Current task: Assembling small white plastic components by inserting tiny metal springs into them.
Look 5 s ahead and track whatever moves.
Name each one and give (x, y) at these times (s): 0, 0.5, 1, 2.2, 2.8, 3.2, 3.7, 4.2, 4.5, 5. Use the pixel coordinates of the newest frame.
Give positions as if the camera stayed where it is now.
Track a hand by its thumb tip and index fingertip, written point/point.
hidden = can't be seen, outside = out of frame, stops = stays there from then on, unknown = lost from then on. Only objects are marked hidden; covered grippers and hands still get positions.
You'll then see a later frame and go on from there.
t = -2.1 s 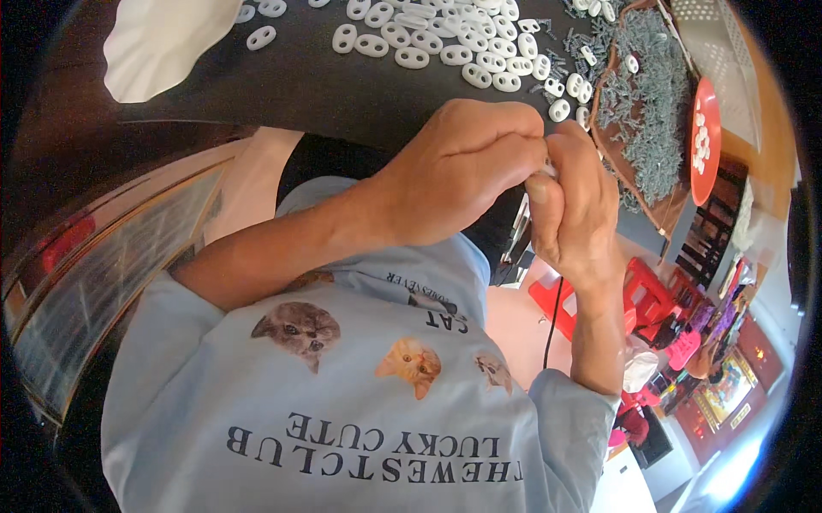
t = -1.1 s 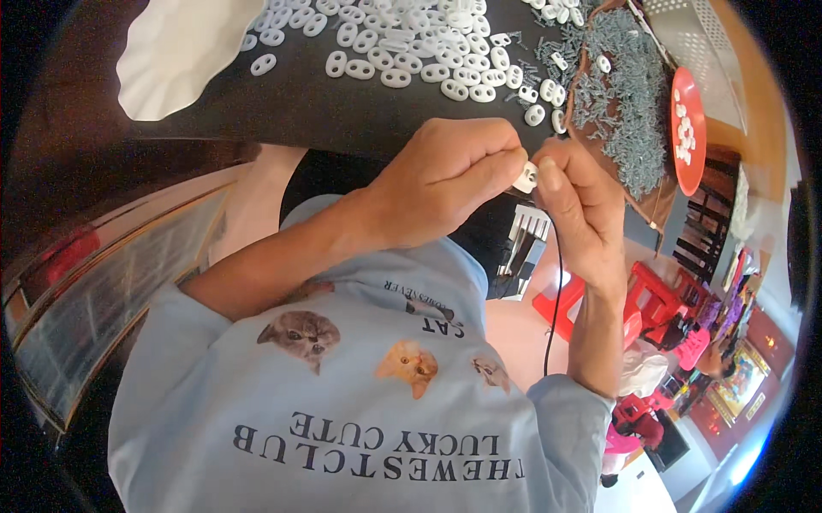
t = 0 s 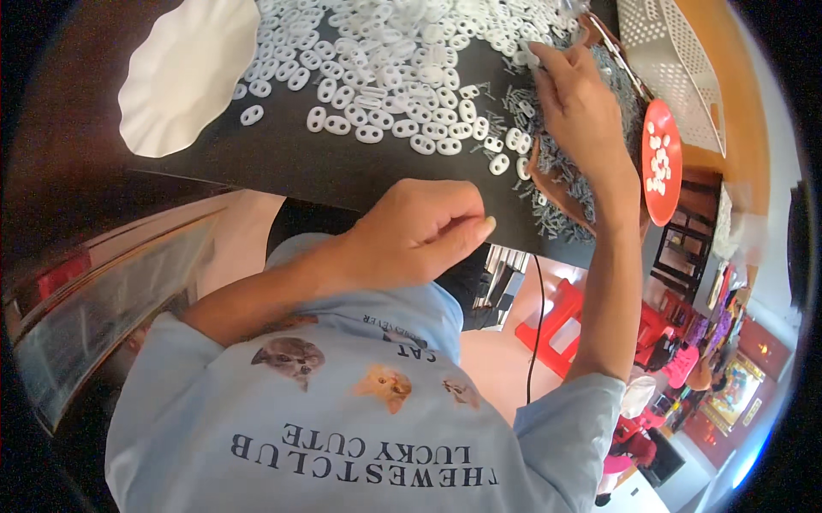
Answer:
white two-hole plunger insert: hidden hidden hidden (470, 196) (492, 251) (498, 216) (490, 210) stops
left hand: (483, 227)/(465, 233) (482, 235)/(468, 233) (481, 237)/(468, 231) (468, 208)/(474, 210) (482, 253)/(477, 252) (490, 219)/(480, 223) (483, 211)/(471, 217) stops
right hand: (546, 74)/(539, 49) (524, 49)/(512, 27) (493, 44)/(490, 30) (486, 236)/(490, 201) (538, 244)/(539, 237) (602, 186)/(597, 165) (598, 108)/(600, 91) (589, 99)/(589, 95) (609, 118)/(602, 110) (610, 99)/(600, 93)

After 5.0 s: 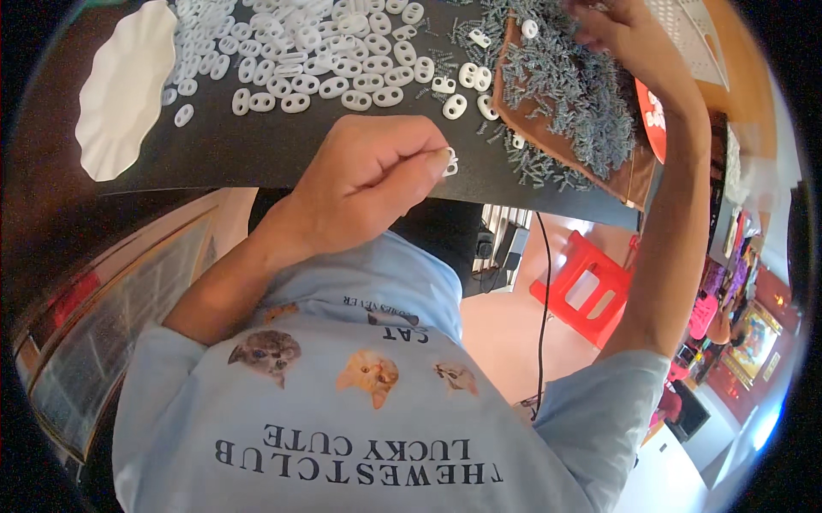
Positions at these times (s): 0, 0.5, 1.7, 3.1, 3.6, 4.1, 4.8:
white two-hole plunger insert: (450, 162) (450, 157) (448, 154) (443, 137) (434, 117) (430, 118) (442, 150)
tiny metal spring: hidden hidden hidden (459, 130) (452, 109) (454, 122) (458, 141)
left hand: (437, 164)/(429, 179) (437, 159)/(430, 174) (432, 158)/(428, 173) (432, 133)/(456, 144) (420, 112)/(437, 137) (414, 114)/(439, 134) (427, 148)/(439, 172)
right hand: (584, 19)/(571, 14) (583, 43)/(572, 29) (593, 72)/(583, 55) (482, 150)/(487, 142) (473, 143)/(453, 119) (470, 136)/(469, 123) (468, 139)/(484, 140)

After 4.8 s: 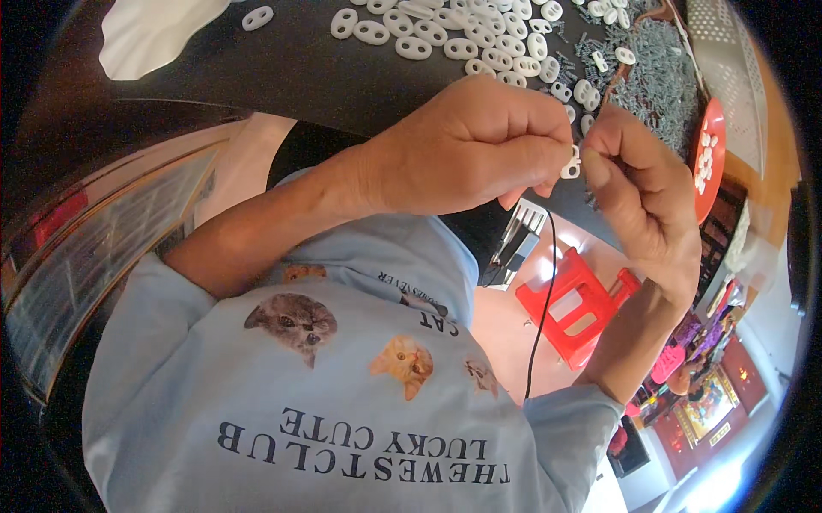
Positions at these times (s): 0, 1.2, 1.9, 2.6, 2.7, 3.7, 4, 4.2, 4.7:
white two-hole plunger insert: (570, 163) (566, 129) (575, 135) (565, 135) (565, 135) (555, 135) (565, 116) (555, 119) (553, 124)
tiny metal spring: (581, 158) hidden (587, 126) hidden hidden hidden hidden hidden hidden
left hand: (562, 157)/(555, 180) (554, 121)/(569, 138) (562, 131)/(552, 161) (558, 131)/(544, 156) (558, 131)/(543, 157) (546, 125)/(536, 156) (557, 121)/(540, 152) (540, 112)/(530, 139) (538, 121)/(526, 141)
right hand: (594, 162)/(602, 166) (606, 136)/(598, 140) (600, 124)/(599, 131) (582, 122)/(583, 136) (581, 121)/(582, 136) (572, 130)/(571, 141) (623, 88)/(609, 83) (577, 13)/(576, 3) (584, 5)/outside

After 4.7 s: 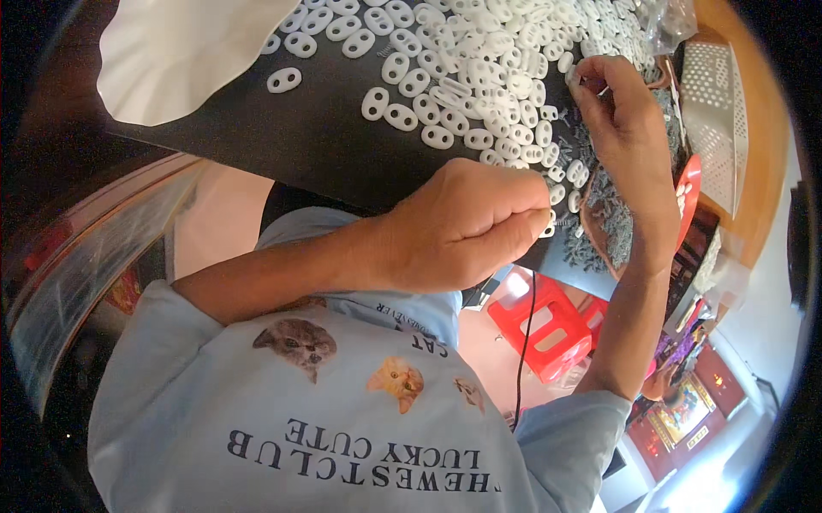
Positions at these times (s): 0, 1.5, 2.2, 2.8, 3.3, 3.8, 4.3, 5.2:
white oval cord lock shell: (574, 77) (581, 188) (567, 218) (573, 218) (561, 223) (555, 219) (556, 218) (552, 229)
left hand: (537, 224)/(523, 234) (537, 214)/(525, 230) (532, 228)/(518, 241) (537, 228)/(523, 240) (535, 228)/(521, 239) (537, 224)/(522, 239) (536, 226)/(507, 241) (542, 213)/(529, 232)
right hand: (592, 88)/(588, 70) (595, 184)/(587, 173) (580, 213)/(572, 207) (583, 212)/(581, 217) (570, 215)/(568, 222) (564, 210)/(556, 212) (572, 208)/(559, 232) (531, 245)/(559, 219)

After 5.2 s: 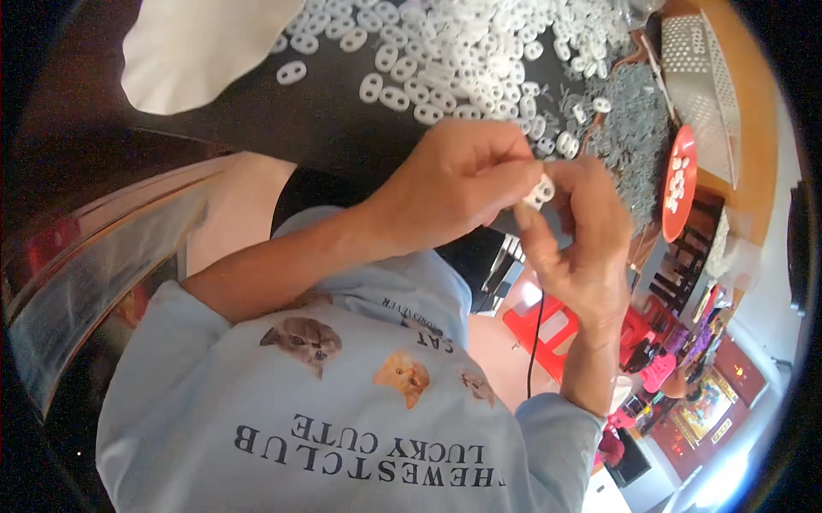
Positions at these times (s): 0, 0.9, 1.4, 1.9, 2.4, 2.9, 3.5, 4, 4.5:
white two-hole plunger insert: (533, 196) (525, 198) (530, 206) (515, 207) (520, 202) (522, 206) (534, 204) stops
white oval cord lock shell: (545, 189) (535, 194) (537, 201) (526, 199) (536, 187) (536, 196) (540, 193) (538, 193) (540, 185)
left hand: (532, 173)/(523, 195) (531, 178)/(519, 193) (531, 188)/(518, 202) (518, 183)/(506, 201) (525, 178)/(514, 193) (524, 191)/(517, 196) stops
right hand: (527, 207)/(550, 179) (516, 208)/(547, 180) (516, 211)/(540, 185) (503, 224)/(541, 192) (527, 217)/(524, 218) (531, 212)/(522, 219) (534, 211)/(524, 214) (530, 214)/(516, 217) (530, 216)/(518, 208)

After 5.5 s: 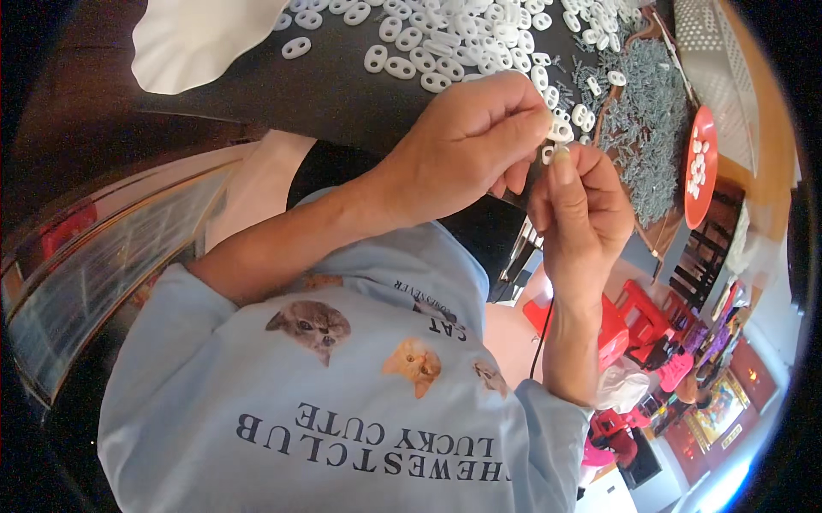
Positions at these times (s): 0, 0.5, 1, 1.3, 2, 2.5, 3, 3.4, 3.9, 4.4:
white two-hole plunger insert: (550, 154) (613, 141) (599, 75) hidden hidden hidden hidden hidden hidden hidden
white oval cord lock shell: (560, 131) (558, 147) (565, 145) (568, 165) (576, 184) (605, 163) (630, 169) (634, 187) (635, 171) (637, 161)
thin pick tool: hidden hidden hidden hidden (668, 225) (660, 250) (651, 223) (654, 227) (659, 214) (655, 203)
left hand: (550, 125)/(543, 144) (546, 135)/(537, 155) (556, 137)/(543, 157) (560, 161)/(545, 176) (570, 172)/(555, 185) (600, 148)/(592, 161) (627, 157)/(612, 174) (633, 177)/(614, 194) (634, 166)/(617, 177) (633, 151)/(616, 169)
right hand: (564, 159)/(549, 161) (627, 144)/(614, 153) (614, 80)/(605, 95) (663, 164)/(651, 169) (666, 229)/(667, 231) (670, 250)/(673, 244) (643, 228)/(647, 228) (647, 227)/(649, 225) (647, 215)/(649, 211) (639, 200)/(642, 196)

